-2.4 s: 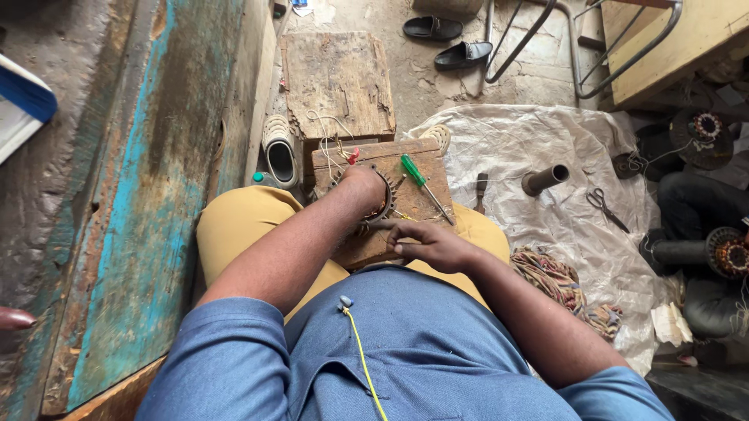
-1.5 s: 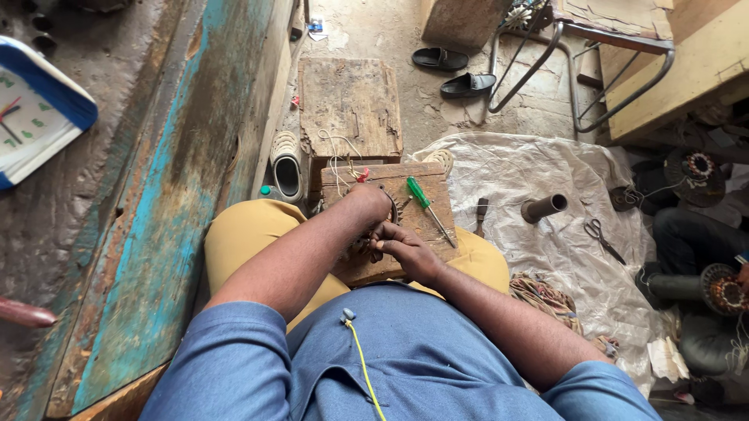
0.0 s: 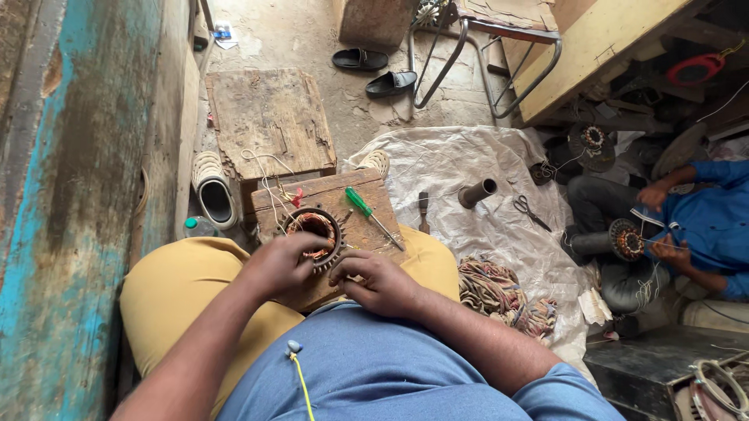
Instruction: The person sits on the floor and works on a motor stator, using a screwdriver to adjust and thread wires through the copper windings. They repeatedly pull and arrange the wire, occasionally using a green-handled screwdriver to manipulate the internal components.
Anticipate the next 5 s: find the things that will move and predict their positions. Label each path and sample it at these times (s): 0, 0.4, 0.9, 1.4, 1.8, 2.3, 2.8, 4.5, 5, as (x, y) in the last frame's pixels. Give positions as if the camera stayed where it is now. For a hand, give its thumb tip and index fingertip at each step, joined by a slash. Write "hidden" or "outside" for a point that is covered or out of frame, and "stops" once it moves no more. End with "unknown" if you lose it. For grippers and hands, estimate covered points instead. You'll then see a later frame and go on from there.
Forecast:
yellow-handled screwdriver: (366, 245) (366, 245) (366, 244) (401, 201) (359, 189) (331, 231) (328, 236) (325, 232) (322, 232)
white string with copper wire tip: (276, 210) (305, 261) (304, 262) (293, 252) stops
left hand: (315, 261)/(328, 245) (305, 284)/(309, 278) (289, 272)/(299, 276) (274, 262)/(282, 276) stops
right hand: (342, 285)/(336, 283) (372, 246)/(366, 229) (370, 253)/(370, 239) (416, 215)/(402, 202) (362, 198)/(357, 188) (333, 239)/(329, 224) (332, 243)/(325, 227) (329, 238)/(323, 226) (325, 236)/(321, 226)

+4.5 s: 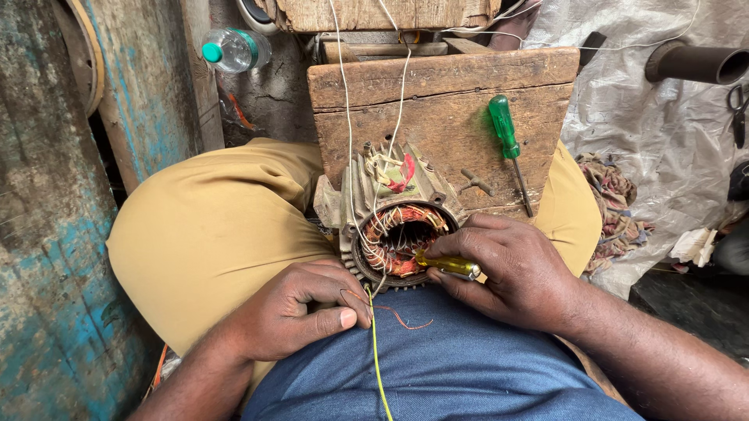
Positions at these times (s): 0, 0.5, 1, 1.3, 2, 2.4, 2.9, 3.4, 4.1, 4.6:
yellow-handled screwdriver: (433, 261) (429, 261) (427, 255) (427, 255) (428, 300) (444, 309) (448, 348) (429, 349) hidden hidden
white string with copper wire tip: (379, 284) (380, 286) (381, 286) (380, 288) (380, 291) (387, 322) (406, 353) (402, 334) (391, 310) (403, 297)
left hand: (352, 318)/(361, 325) (351, 318)/(358, 325) (355, 315)/(355, 322) (351, 314)/(348, 321) (342, 312)/(351, 321) (353, 332)/(369, 331) (380, 370)/(390, 362) (371, 353)/(380, 350) (374, 317)/(372, 320) (401, 289)/(385, 302)
right hand: (438, 285)/(433, 254) (433, 282)/(429, 251) (428, 278)/(430, 246) (427, 277)/(434, 244) (431, 319)/(434, 297) (447, 324)/(452, 308) (454, 359)/(456, 346) (441, 363)/(443, 355) (432, 344)/(424, 323) (445, 319)/(452, 304)

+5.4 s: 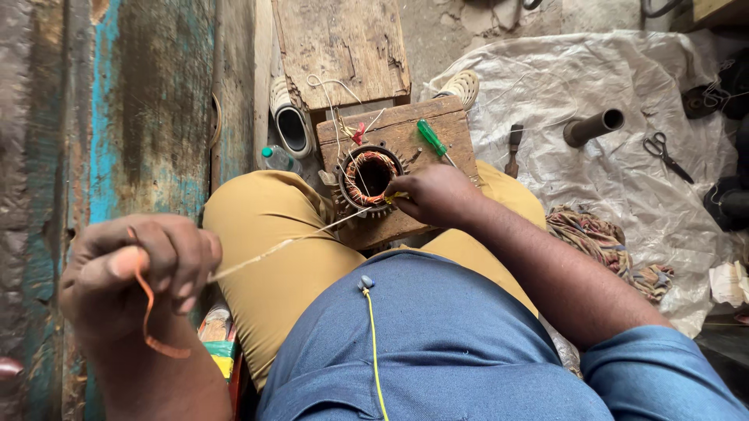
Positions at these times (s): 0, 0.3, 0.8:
yellow-handled screwdriver: (392, 198) (444, 208) (432, 189)
white string with copper wire tip: (287, 242) (338, 243) (347, 230)
left hand: (131, 261)/(155, 294) (202, 250)/(220, 278) (316, 228)/(328, 244)
right hand: (398, 205)/(392, 197) (455, 220)/(448, 207) (445, 222)/(442, 190)

